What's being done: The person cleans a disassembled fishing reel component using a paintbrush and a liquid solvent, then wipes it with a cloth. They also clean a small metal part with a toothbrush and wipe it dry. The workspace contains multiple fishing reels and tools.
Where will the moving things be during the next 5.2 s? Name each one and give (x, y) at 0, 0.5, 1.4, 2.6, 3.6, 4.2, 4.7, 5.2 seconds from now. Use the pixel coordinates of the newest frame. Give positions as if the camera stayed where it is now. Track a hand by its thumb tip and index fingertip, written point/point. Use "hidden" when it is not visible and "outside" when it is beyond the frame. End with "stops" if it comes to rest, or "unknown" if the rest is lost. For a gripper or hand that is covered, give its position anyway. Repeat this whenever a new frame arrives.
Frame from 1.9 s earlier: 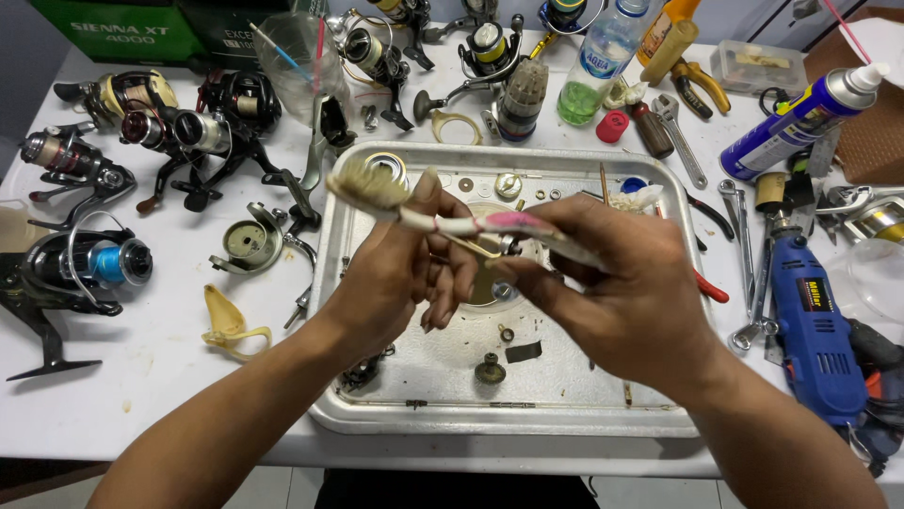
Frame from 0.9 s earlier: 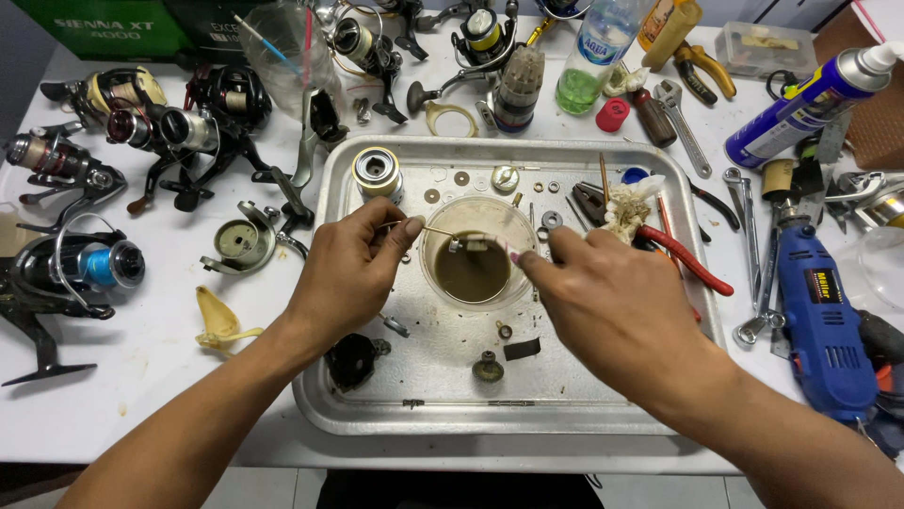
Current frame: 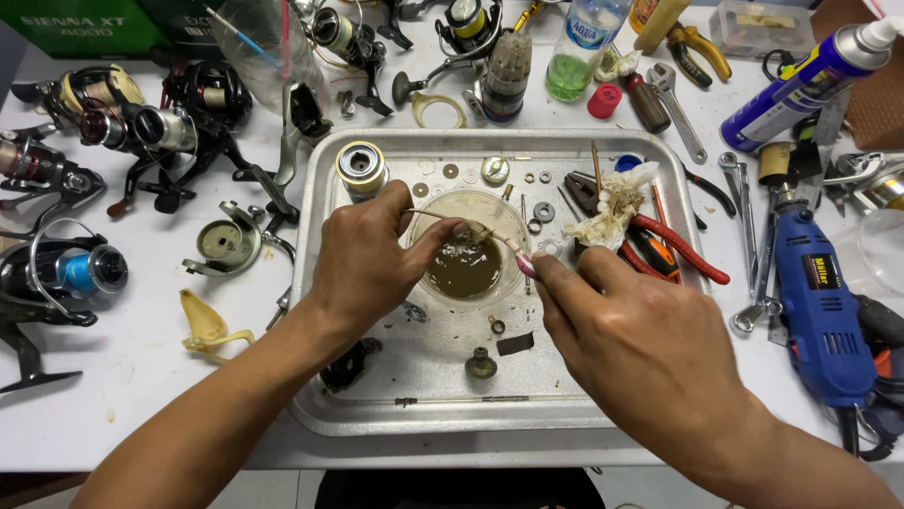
pink and white toothbrush: (524, 263) (518, 265) (508, 267) (532, 261) (516, 248) (542, 268) (537, 264) (535, 264)
metal reel bail wire: (427, 213) (428, 215) (433, 216) (420, 215) (413, 209) (426, 229) (458, 259) (463, 272)
left hand: (462, 225)/(409, 233) (467, 228)/(412, 237) (463, 224)/(414, 228) (458, 229)/(397, 237) (455, 218)/(390, 237) (453, 241)/(405, 256) (470, 268)/(429, 265) (478, 275)/(425, 279)
right hand: (547, 291)/(532, 254) (538, 295)/(523, 265) (537, 305)/(515, 267) (551, 287)/(544, 253) (537, 272)/(520, 248) (570, 288)/(564, 254) (554, 275)/(561, 259) (556, 274)/(553, 256)

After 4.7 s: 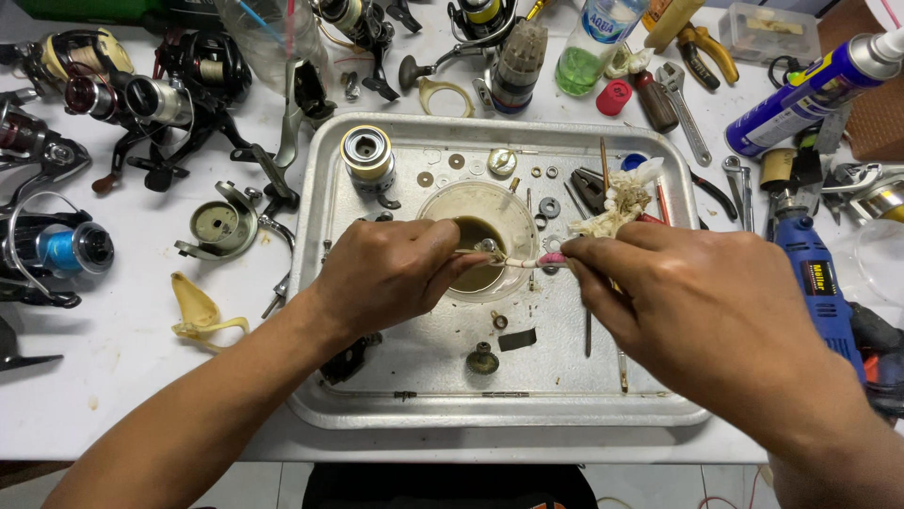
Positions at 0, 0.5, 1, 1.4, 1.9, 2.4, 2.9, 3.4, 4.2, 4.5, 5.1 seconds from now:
pink and white toothbrush: (551, 260) (549, 260) (548, 259) (569, 253) (561, 258) (551, 258) (525, 234) (555, 251) (522, 265) (561, 251) (549, 268)
metal reel bail wire: (469, 252) (474, 264) (476, 261) (464, 251) (420, 200) (426, 214) (452, 215) (445, 202) (450, 210) (424, 222) (472, 267)
left hand: (481, 261)/(438, 256) (490, 268)/(435, 271) (490, 266)/(438, 268) (476, 260)/(434, 261) (446, 199)/(376, 225) (463, 217)/(397, 246) (446, 207)/(381, 227) (437, 193)/(380, 221) (446, 202)/(397, 240) (459, 231)/(403, 255) (482, 273)/(416, 280)
right hand: (569, 272)/(575, 255) (570, 270)/(566, 252) (569, 268)/(564, 250) (602, 260)/(590, 235) (591, 277)/(586, 257) (567, 273)/(562, 248) (563, 254)/(547, 252) (579, 295)/(566, 249) (534, 298)/(528, 260) (580, 274)/(576, 247) (574, 289)/(562, 270)

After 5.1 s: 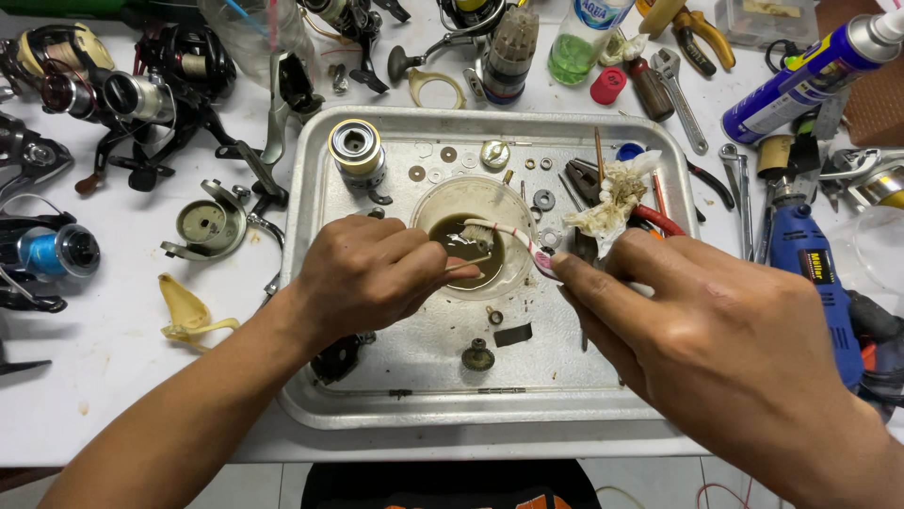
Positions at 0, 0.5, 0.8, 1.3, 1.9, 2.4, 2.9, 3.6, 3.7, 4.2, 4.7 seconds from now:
pink and white toothbrush: (544, 263) (548, 260) (511, 232) (564, 249) (570, 254) (573, 259) (552, 255) (560, 240) (560, 240) (551, 238) (584, 237)
metal reel bail wire: (466, 263) (467, 259) (454, 248) (457, 252) (463, 261) (461, 257) (459, 263) (430, 250) (393, 229) (389, 222) (396, 171)
left hand: (476, 269)/(408, 278) (479, 262)/(411, 274) (459, 253)/(397, 259) (466, 258)/(398, 263) (478, 265)/(410, 270) (468, 261)/(402, 270) (469, 264)/(406, 271) (448, 262)/(376, 274) (411, 248)/(345, 259) (361, 214)/(353, 232) (374, 166)/(366, 216)
right hand: (570, 285)/(557, 265) (574, 286)/(556, 262) (543, 238)/(534, 232) (594, 270)/(581, 251) (606, 283)/(589, 257) (614, 280)/(590, 259) (590, 279)/(562, 253) (584, 257)/(576, 239) (584, 259)/(574, 237) (570, 255)/(569, 236) (614, 269)/(606, 235)

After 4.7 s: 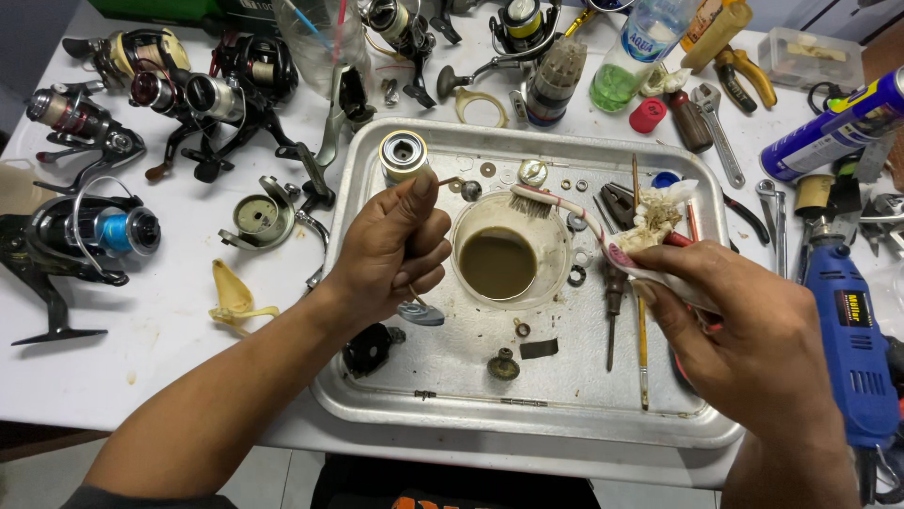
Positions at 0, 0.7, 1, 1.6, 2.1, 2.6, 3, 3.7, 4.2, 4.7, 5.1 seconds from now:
pink and white toothbrush: (619, 257) (603, 261) (609, 259) (598, 267) (597, 267) (611, 261) (616, 257) (624, 258) (588, 259) (623, 294) (618, 324)
metal reel bail wire: (445, 182) (475, 204) (474, 204) (479, 208) (468, 230) (491, 249) (492, 253) (483, 210) (443, 226) (474, 235) (470, 222)
left hand: (426, 176)/(413, 222) (458, 198)/(436, 241) (457, 193)/(432, 237) (463, 201)/(413, 237) (490, 236)/(443, 257) (509, 259)/(470, 264) (507, 263)/(469, 267) (469, 203)/(407, 238) (426, 210)/(411, 244) (503, 248)/(446, 263) (499, 234)/(448, 253)
right hand: (646, 291)/(640, 257) (629, 293)/(617, 259) (628, 293)/(619, 261) (612, 297)/(597, 265) (615, 304)/(595, 265) (634, 297)/(609, 268) (649, 292)/(616, 255) (654, 297)/(631, 261) (606, 286)/(607, 256) (639, 317)/(637, 292) (630, 353)/(623, 325)

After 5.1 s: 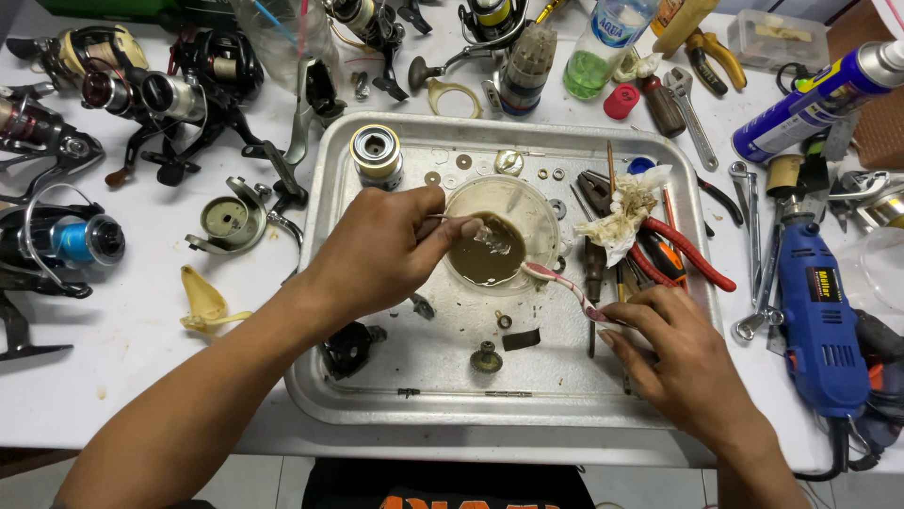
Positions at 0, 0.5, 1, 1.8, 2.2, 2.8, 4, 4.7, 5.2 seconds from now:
pink and white toothbrush: (592, 311) (579, 297) (576, 313) stops
metal reel bail wire: (444, 216) (448, 225) (447, 218) (502, 171) (496, 167) (491, 184) (521, 191) (526, 230) (545, 281)
crumpled stained white cloth: (626, 212) (626, 212) (620, 213) (543, 174) (591, 170) (566, 201) (551, 206) (561, 264) (588, 240)
left hand: (474, 227)/(423, 249) (478, 234)/(438, 256) (484, 223)/(425, 250) (497, 170)/(439, 207) (544, 175)/(464, 208) (528, 207)/(467, 232) (500, 177)/(444, 202) (532, 243)/(453, 253) (552, 295)/(471, 276)
right hand: (611, 339)/(602, 312) (586, 322)/(598, 301) (630, 263)/(631, 203) (559, 208)/(572, 187) (601, 196)/(594, 165) (609, 205)/(599, 185) (564, 236)/(574, 212) (597, 220)/(595, 200) (623, 234)/(596, 212)

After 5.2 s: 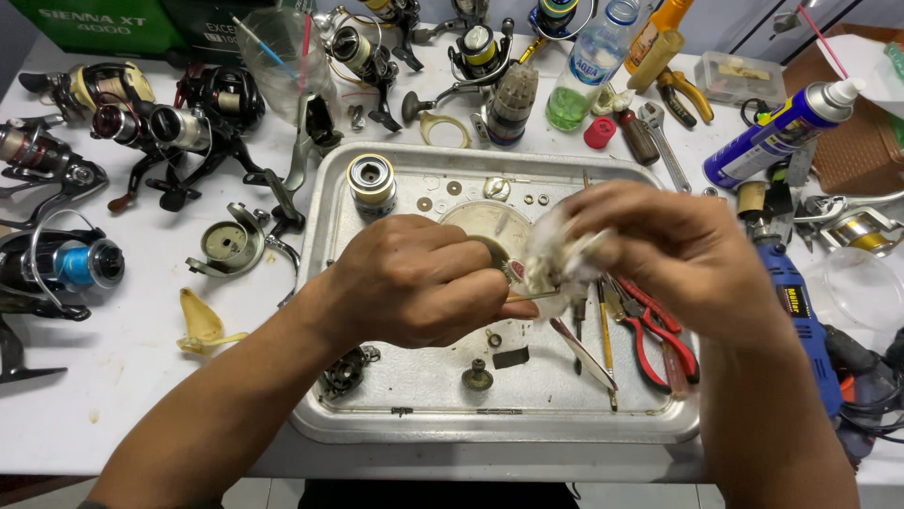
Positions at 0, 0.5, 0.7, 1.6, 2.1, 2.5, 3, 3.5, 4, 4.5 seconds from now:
pink and white toothbrush: (562, 331) (562, 331) (562, 331) (562, 331) (562, 331) (562, 331) (562, 331) (562, 331) (562, 331) (538, 271)
metal reel bail wire: (528, 297) (503, 283) (459, 223) (460, 146) (504, 218) (509, 260) (489, 274) (500, 229) (489, 186) (483, 229)
crumpled stained white cloth: (559, 257) (579, 291) (637, 194) (537, 230) (507, 249) (516, 269) (611, 210) (633, 198) (620, 219) (620, 219)
left hand: (535, 311)/(461, 294) (514, 295)/(448, 282) (435, 194)/(397, 225) (433, 145)/(389, 205) (472, 231)/(423, 262) (480, 273)/(423, 280) (465, 295)/(390, 294) (472, 240)/(404, 271) (479, 196)/(449, 222) (462, 247)/(437, 259)
right hand: (598, 254)/(573, 235) (584, 214)/(571, 223) (676, 135)/(666, 133) (566, 220)/(557, 188) (512, 278)/(520, 253) (509, 319)/(510, 234) (592, 214)/(604, 194) (642, 207)/(633, 192) (572, 347)/(595, 321) (588, 301)/(567, 261)

